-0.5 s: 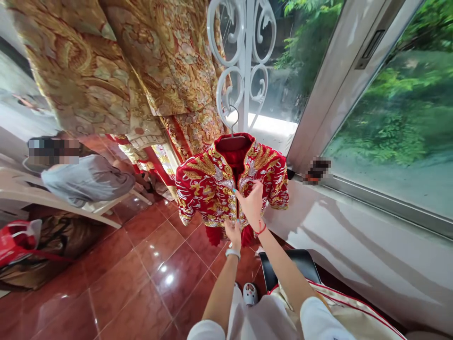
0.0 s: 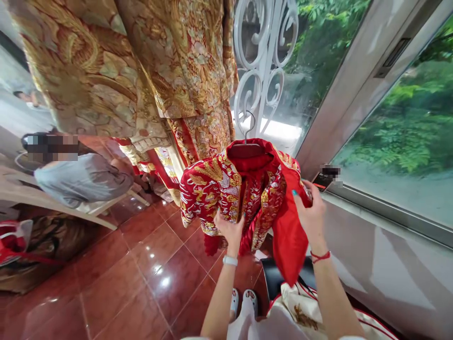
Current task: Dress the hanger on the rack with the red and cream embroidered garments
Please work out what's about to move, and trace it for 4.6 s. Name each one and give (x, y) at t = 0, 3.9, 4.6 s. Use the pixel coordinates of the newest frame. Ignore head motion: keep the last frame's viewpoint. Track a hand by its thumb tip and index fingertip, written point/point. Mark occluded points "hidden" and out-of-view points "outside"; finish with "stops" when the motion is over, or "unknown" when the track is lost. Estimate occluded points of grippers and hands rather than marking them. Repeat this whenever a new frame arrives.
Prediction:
red and gold embroidered jacket: (237, 196) outside outside
red embroidered drawstring skirt: (253, 203) (236, 204) (236, 201)
left hand: (237, 217)/(218, 212) (252, 267)/(256, 261) (234, 198)/(237, 193)
right hand: (298, 194)/(300, 183) (245, 202)/(244, 200) (247, 268)/(245, 268)

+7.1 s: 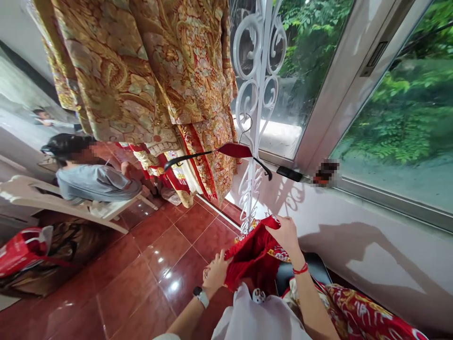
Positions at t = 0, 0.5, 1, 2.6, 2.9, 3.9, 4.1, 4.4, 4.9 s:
red embroidered drawstring skirt: (251, 257) (251, 261) (251, 251) (233, 207) (230, 209) (257, 205) (263, 200) (259, 201) (246, 199)
dark red clothes hanger: (235, 150) (235, 150) (235, 150) (239, 150) (239, 151) (247, 152) (247, 150) (252, 150) (247, 148)
left hand: (219, 270)/(232, 257) (211, 257)/(214, 247) (191, 237)/(208, 224) (186, 187)/(188, 178) (177, 182)/(186, 172) (216, 165)/(218, 164) (215, 168)/(217, 164) (220, 172)/(222, 168) (231, 182)/(221, 166)
right hand: (267, 226)/(271, 228) (284, 239)/(281, 235) (310, 221)/(300, 204) (277, 173)/(270, 159) (275, 176)/(272, 158) (313, 169)/(307, 152) (318, 155)/(303, 152) (289, 148)/(277, 144) (260, 190)/(255, 179)

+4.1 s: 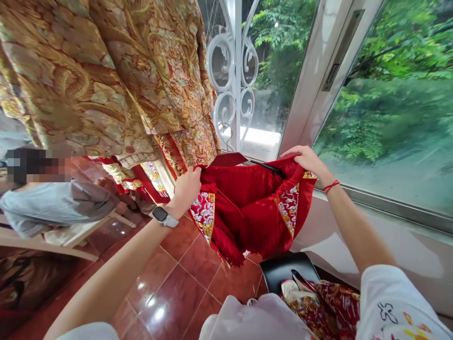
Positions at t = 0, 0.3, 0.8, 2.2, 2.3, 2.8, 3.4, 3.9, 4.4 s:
red embroidered drawstring skirt: (248, 208) (244, 209) (231, 208) (231, 217) (231, 218) (230, 220) (231, 219) (231, 215) (227, 201)
left hand: (197, 179)/(199, 174) (203, 183)/(205, 178) (215, 192)/(204, 176) (235, 263)/(237, 257) (235, 264)/(238, 257) (236, 269)/(240, 267) (229, 271)/(235, 269) (177, 192)/(179, 186) (187, 177)/(194, 181)
right hand: (295, 160)/(282, 158) (269, 155)/(257, 151) (245, 198)/(240, 186) (237, 256)/(236, 256) (238, 258)/(236, 259) (243, 256)/(241, 263) (238, 213)/(238, 222) (250, 201)/(250, 203) (257, 169)/(258, 171)

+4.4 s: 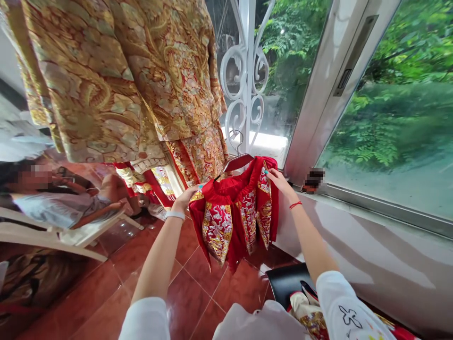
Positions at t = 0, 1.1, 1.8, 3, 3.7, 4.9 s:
red embroidered drawstring skirt: (236, 208) (236, 210) (235, 211) (234, 215) (236, 224) (234, 225)
left hand: (197, 183)/(203, 187) (199, 182)/(201, 186) (203, 182)/(206, 178) unknown
right hand: (267, 175)/(267, 177) (264, 156)/(264, 159) (267, 166)/(263, 168) (243, 216)/(240, 218) (252, 269)/(243, 251) (233, 194)/(233, 194)

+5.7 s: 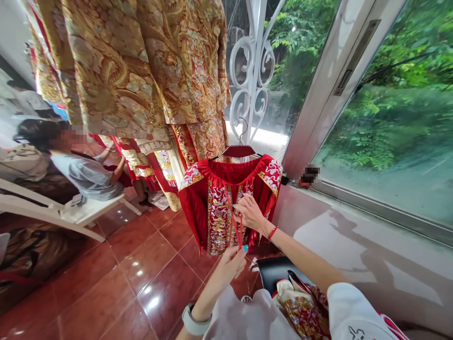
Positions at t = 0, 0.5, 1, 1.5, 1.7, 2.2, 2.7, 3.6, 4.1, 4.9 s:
left hand: (248, 247)/(239, 260) (230, 238)/(244, 251) (210, 216)/(219, 220) (244, 179)/(251, 182) (240, 188)/(245, 189) (210, 160)/(211, 149) (187, 202)/(187, 204) (233, 185)/(231, 182) (236, 180)/(234, 179) (221, 185)/(220, 188)
right hand: (230, 214)/(229, 209) (219, 212)/(226, 207) (238, 203)/(232, 204) (242, 190)/(235, 194) (241, 193)/(233, 197) (251, 185)/(242, 182) (273, 175)/(267, 175) (244, 180)/(246, 180) (244, 180)/(244, 180) (263, 180)/(257, 179)

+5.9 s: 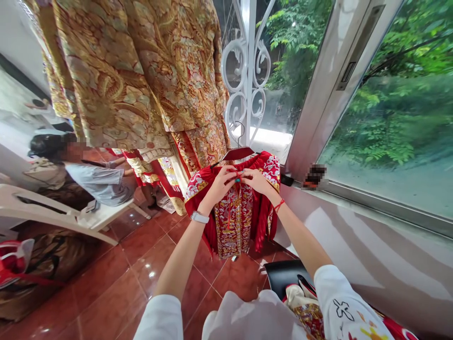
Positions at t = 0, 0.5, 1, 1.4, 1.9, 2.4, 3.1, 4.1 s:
left hand: (235, 180)/(242, 177) (220, 179)/(226, 180) (228, 185)/(226, 187) (217, 187)/(221, 180) (194, 175)/(198, 169) (196, 175)/(200, 172) (195, 179)/(196, 172) (199, 168)/(200, 167)
right hand: (239, 179)/(237, 182) (259, 169)/(257, 176) (259, 172)/(258, 176) (264, 177)/(263, 172) (282, 172)/(277, 168) (278, 164)/(280, 163) (275, 164)/(275, 164) (269, 165)/(267, 159)

